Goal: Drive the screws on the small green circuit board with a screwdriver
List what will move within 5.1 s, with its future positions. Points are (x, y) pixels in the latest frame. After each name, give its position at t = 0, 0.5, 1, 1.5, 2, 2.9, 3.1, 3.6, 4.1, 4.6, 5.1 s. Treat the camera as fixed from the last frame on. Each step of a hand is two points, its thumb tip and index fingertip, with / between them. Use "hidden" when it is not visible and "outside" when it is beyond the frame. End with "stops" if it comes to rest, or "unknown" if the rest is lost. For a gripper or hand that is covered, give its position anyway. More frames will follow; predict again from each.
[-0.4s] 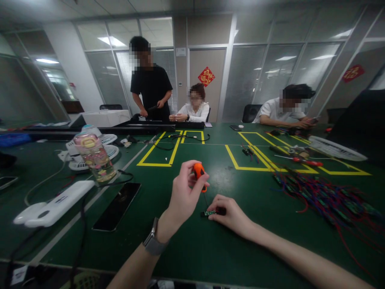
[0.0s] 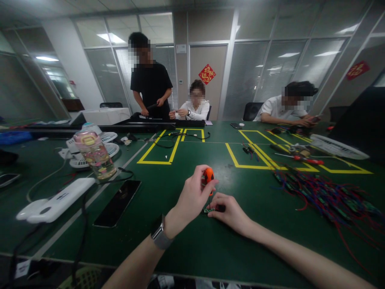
left hand: (216, 180)/(212, 172) (218, 183)/(214, 174) (217, 183)/(221, 173) (207, 172)/(214, 167) (211, 178)/(221, 172) (212, 178)/(218, 175) (213, 180)/(216, 176) (207, 174)/(215, 169) (206, 174)/(215, 167) (210, 176)/(212, 171) (208, 174)/(212, 169)

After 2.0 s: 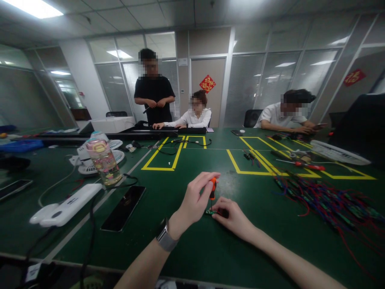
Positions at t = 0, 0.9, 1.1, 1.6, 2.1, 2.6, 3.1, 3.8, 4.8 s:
left hand: (212, 182)/(221, 177) (213, 183)/(219, 180) (214, 184)/(217, 181) (208, 178)/(216, 174) (208, 179)/(216, 172) (211, 181)/(213, 176) (210, 179)/(213, 174) (208, 178)/(216, 171) (214, 187)/(227, 181)

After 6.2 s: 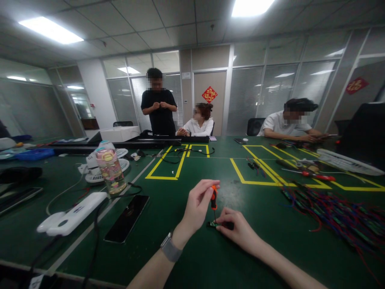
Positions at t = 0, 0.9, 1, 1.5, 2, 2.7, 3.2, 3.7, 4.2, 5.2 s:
left hand: (213, 188)/(221, 184) (215, 192)/(221, 188) (213, 191)/(222, 186) (213, 191)/(221, 185) (213, 192)/(221, 186) (217, 194)/(220, 191) (216, 193)/(219, 191) (211, 190)/(219, 184) (212, 190)/(220, 182) (217, 195)/(221, 188)

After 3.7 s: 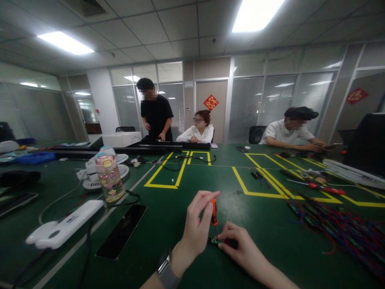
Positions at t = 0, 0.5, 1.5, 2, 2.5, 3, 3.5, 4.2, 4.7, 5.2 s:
left hand: (214, 203)/(222, 197) (214, 203)/(223, 194) (220, 208)/(224, 200) (217, 206)/(222, 202) (216, 203)/(220, 198) stops

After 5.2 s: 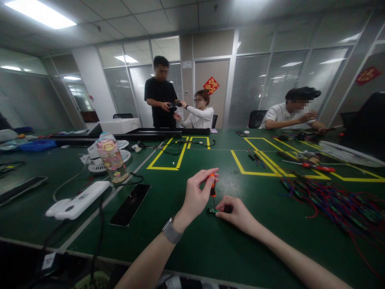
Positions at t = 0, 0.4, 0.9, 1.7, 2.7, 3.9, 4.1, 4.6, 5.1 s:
left hand: (213, 177)/(219, 170) (212, 176)/(217, 175) (215, 177)/(214, 173) (211, 176)/(218, 168) (214, 177)/(221, 171) (222, 186)/(225, 177) (217, 181)/(225, 172) (217, 180)/(223, 177) (216, 178)/(220, 176)

